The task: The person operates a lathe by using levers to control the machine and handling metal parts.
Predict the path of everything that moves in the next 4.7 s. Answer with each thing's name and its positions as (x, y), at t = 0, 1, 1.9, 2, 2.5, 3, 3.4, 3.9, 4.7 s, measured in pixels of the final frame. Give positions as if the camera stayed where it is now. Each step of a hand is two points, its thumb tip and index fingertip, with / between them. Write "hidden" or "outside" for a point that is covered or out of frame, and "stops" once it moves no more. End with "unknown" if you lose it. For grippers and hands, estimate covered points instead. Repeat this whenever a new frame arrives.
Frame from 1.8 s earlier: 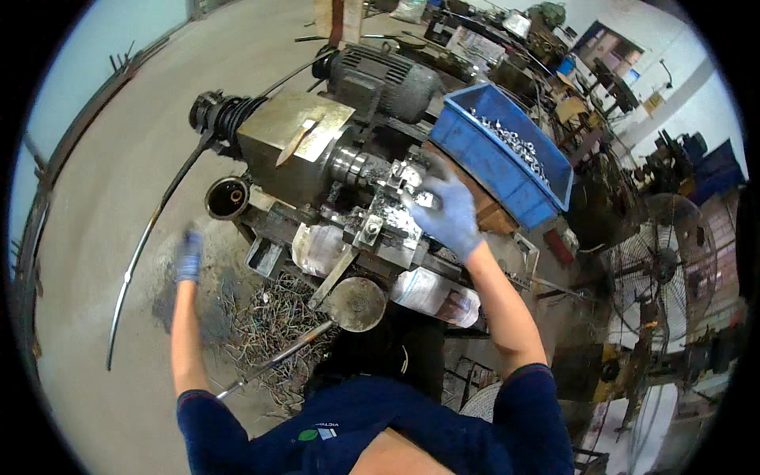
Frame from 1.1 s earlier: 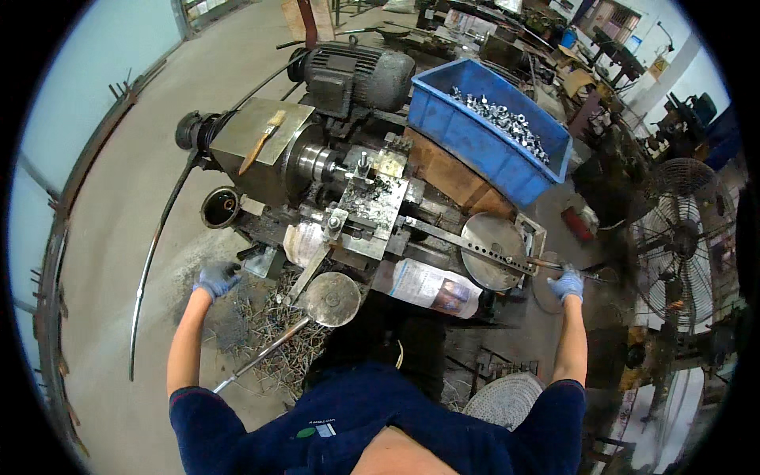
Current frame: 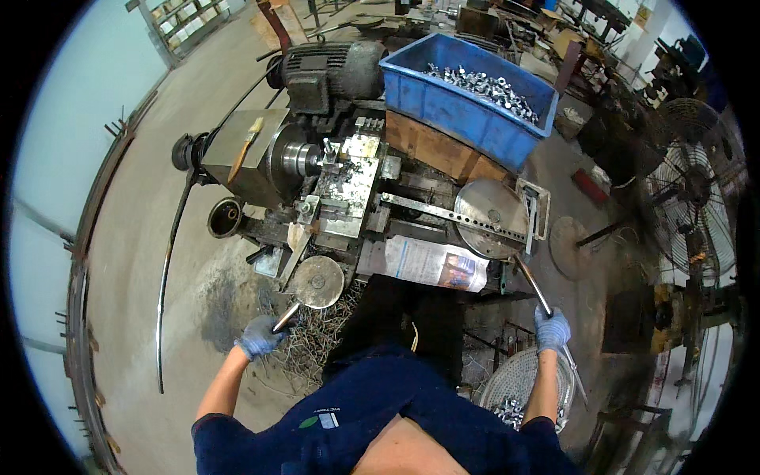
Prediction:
long curved metal clamp lever: (172, 237) (172, 237) (172, 237) (170, 244) (187, 235) (188, 229) (183, 224) (178, 212) (180, 250)
chrome feed lever with small disc: (273, 331) (261, 347) stops
steel feed lever with large disc: (550, 315) (571, 227) stops
silver hex nut: (323, 160) (323, 160) (306, 159) (305, 159) (313, 159) hidden hidden hidden hidden
left hand: (285, 335)/(282, 329) (263, 261)/(255, 257) (152, 261)/(149, 262) (167, 281)/(167, 292) (194, 280)/(192, 284) (194, 269)/(194, 272) (187, 266)/(185, 270) (180, 258)/(180, 268) (230, 238)/(238, 226)
right hand: (539, 307)/(549, 311) (517, 307)/(530, 304) (296, 188)/(311, 168) (297, 191)/(307, 168) (310, 189)/(318, 173) (438, 97)/(456, 79) (568, 247)/(575, 245) (525, 407)/(535, 414) (527, 320)/(531, 317)

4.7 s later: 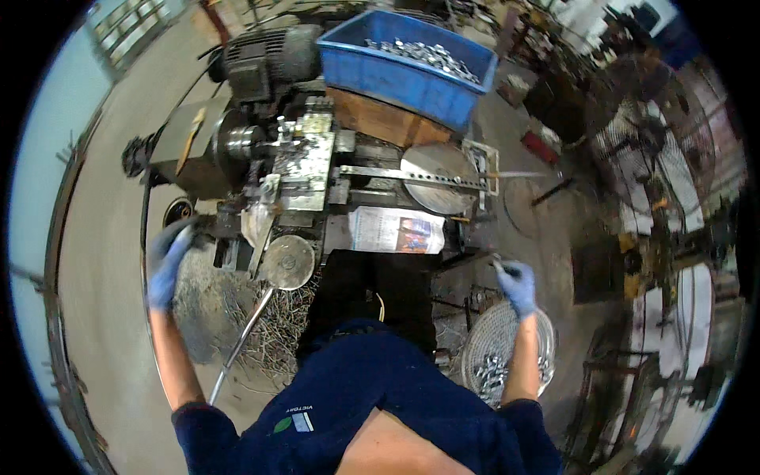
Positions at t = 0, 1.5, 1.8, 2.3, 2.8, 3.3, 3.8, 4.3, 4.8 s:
long curved metal clamp lever: (142, 255) (138, 280) (136, 272) (114, 255) (127, 257) stops
steel feed lever with large disc: (522, 175) (522, 175) (522, 175) (522, 175) (522, 175) (524, 182) (520, 256) (513, 252) (511, 174)
silver hex nut: (498, 261) (257, 138) (257, 138) (266, 144) stops
left hand: (190, 232)/(195, 219) (152, 313)/(146, 314) (150, 316)/(144, 309) (122, 278)/(114, 272) (212, 259)/(210, 258) (224, 303)/(222, 291) (260, 331)/(254, 327) (259, 334)/(256, 326) (262, 327)/(258, 326)
right hand: (495, 268)/(498, 265) (243, 156)/(262, 139) (245, 148)/(265, 136) (242, 149)/(258, 137) (465, 178)/(475, 173) (515, 192)/(526, 176) (503, 246)/(515, 253) (502, 247)/(514, 251) (495, 184)/(512, 167)

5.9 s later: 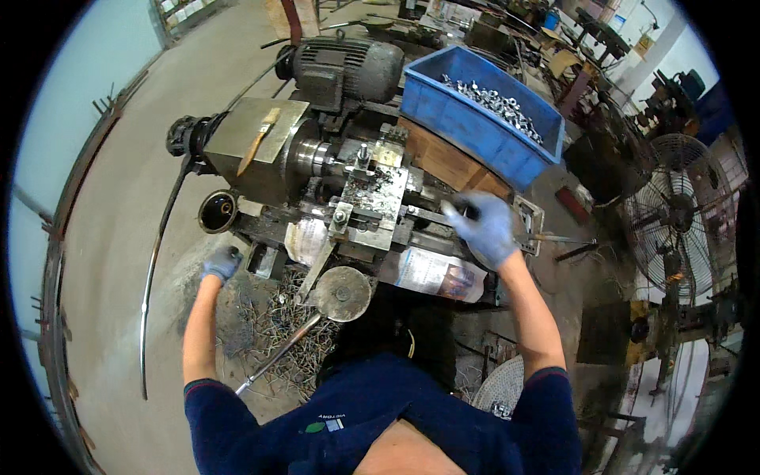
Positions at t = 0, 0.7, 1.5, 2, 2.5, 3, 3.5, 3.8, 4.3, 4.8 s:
long curved metal clamp lever: (158, 237) (176, 238) (164, 240) (166, 213) (163, 225) (160, 293) (160, 293) (160, 293) (168, 273) (172, 261)
silver hex nut: hidden hidden hidden hidden hidden (534, 325) (381, 242) (349, 239) (334, 159) (336, 151)
left hand: (240, 255)/(234, 253) (181, 294)/(174, 299) (165, 275)/(163, 282) (163, 264)/(164, 273) (167, 267)/(164, 274) (226, 249)/(230, 233) (371, 249)/(383, 255) (339, 252)/(333, 253) (161, 313)/(157, 311) (181, 309)/(176, 310)
right hand: (445, 210)/(458, 202) (319, 185)/(331, 166) (565, 282)/(569, 283) (505, 411)/(514, 415) (494, 413)/(504, 413) (532, 330)/(535, 327) (386, 293)/(381, 274) (345, 279)/(346, 263) (316, 186)/(334, 167) (304, 173)/(319, 162)

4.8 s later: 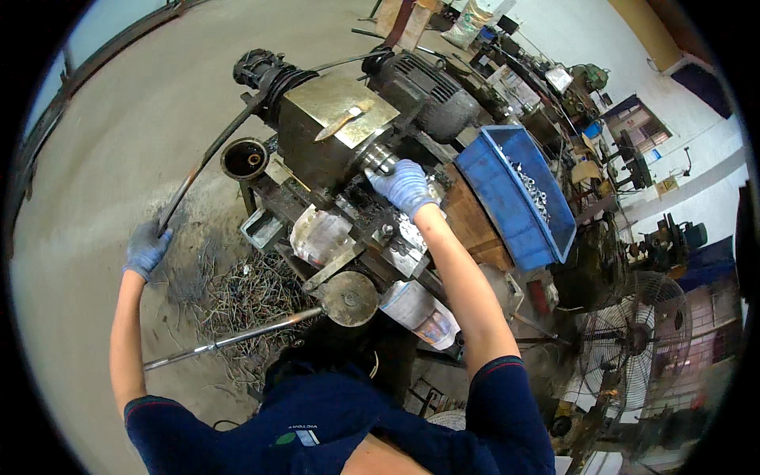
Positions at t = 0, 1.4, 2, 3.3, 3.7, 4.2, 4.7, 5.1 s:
long curved metal clamp lever: (189, 180) (181, 154) (181, 154) (181, 154) (181, 154) (181, 154) (204, 165) (206, 152)
chrome feed lever with small disc: (235, 337) (235, 337) (251, 322) (269, 336) stops
steel feed lever with large disc: (537, 328) (534, 323) (509, 376) (537, 324) stops
steel lathe tool carriage: (405, 240) (389, 219) (402, 219) (415, 228) stops
left hand: (167, 232)/(159, 231) (237, 234)/(236, 225) (256, 325)/(258, 313) (245, 230)/(239, 219) (265, 228)/(255, 226) (228, 179)/(225, 172) (179, 223)/(166, 220) (182, 201)/(178, 203)
right hand: (366, 173)/(381, 170) (516, 329)/(531, 317) (498, 366)/(505, 372) (484, 347)/(502, 345) (462, 371)/(470, 372) (440, 226)/(452, 217) (370, 191)/(380, 176) (510, 192)/(522, 188)

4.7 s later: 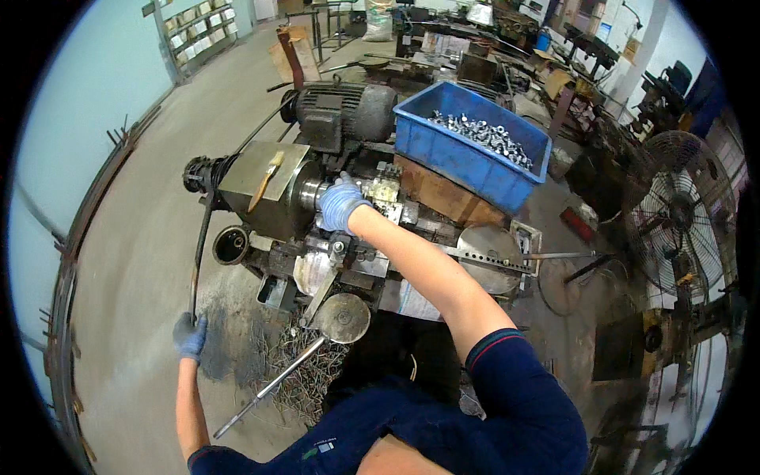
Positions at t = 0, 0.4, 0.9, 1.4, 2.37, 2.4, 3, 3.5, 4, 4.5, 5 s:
long curved metal clamp lever: (197, 267) (195, 258) (184, 259) (187, 248) (190, 286) (190, 286) (190, 286) (190, 286) (185, 270) (179, 266) (179, 266)
silver hex nut: hidden hidden hidden hidden (409, 293) (406, 294) (346, 266) (334, 197) (337, 190) (340, 200) (340, 200)
left hand: (202, 318)/(193, 321) (199, 301)/(197, 304) (186, 294)/(184, 300) (186, 286)/(185, 290) (403, 280)/(423, 282) (398, 276)/(422, 278) (352, 256)/(342, 261) (175, 303)/(172, 303) (177, 322)/(174, 317) (184, 281)/(179, 273) (258, 290)/(256, 288)
right hand: (325, 221)/(329, 204) (435, 150)/(447, 139) (569, 329)/(574, 330) (499, 429)/(509, 432) (413, 321)/(412, 309) (405, 320)/(405, 307) (342, 292)/(347, 283) (318, 219)/(336, 203) (317, 203)/(334, 194) (350, 205)/(363, 194) (535, 264)/(543, 263)

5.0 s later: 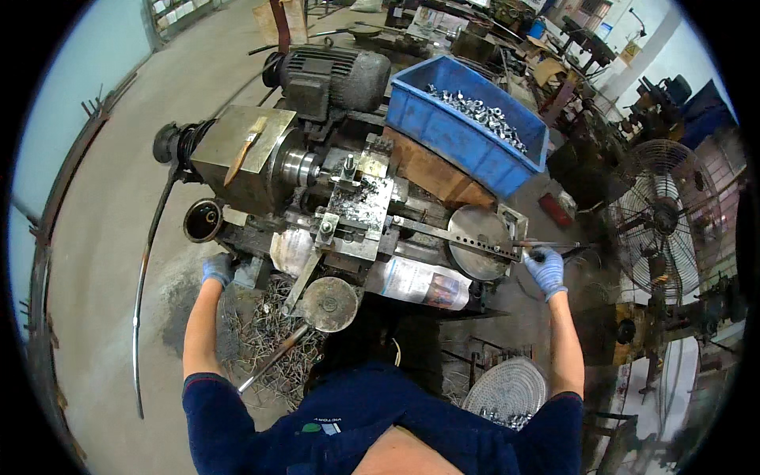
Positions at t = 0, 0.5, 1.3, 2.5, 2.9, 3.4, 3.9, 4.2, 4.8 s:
long curved metal clamp lever: (147, 249) (147, 249) (147, 249) (147, 249) (147, 249) (147, 249) (166, 243) (166, 230) (159, 225)
steel feed lever with large disc: (550, 245) (549, 256) (531, 331) (551, 247) stops
left hand: (231, 265)/(229, 263) (261, 349)/(259, 336) (274, 353)/(273, 345) (240, 272)/(230, 271) (245, 271)/(237, 270) (146, 248)/(143, 239) (169, 299)/(162, 295) (171, 278)/(169, 278) (156, 265)/(156, 270)
right hand: (525, 254)/(532, 253) (538, 262)/(550, 251) (517, 320)/(525, 327) (491, 326)/(501, 322) (500, 297)/(507, 293) (317, 202)/(332, 180) (310, 188)/(330, 173) (453, 146)/(470, 148) (541, 368)/(545, 372)

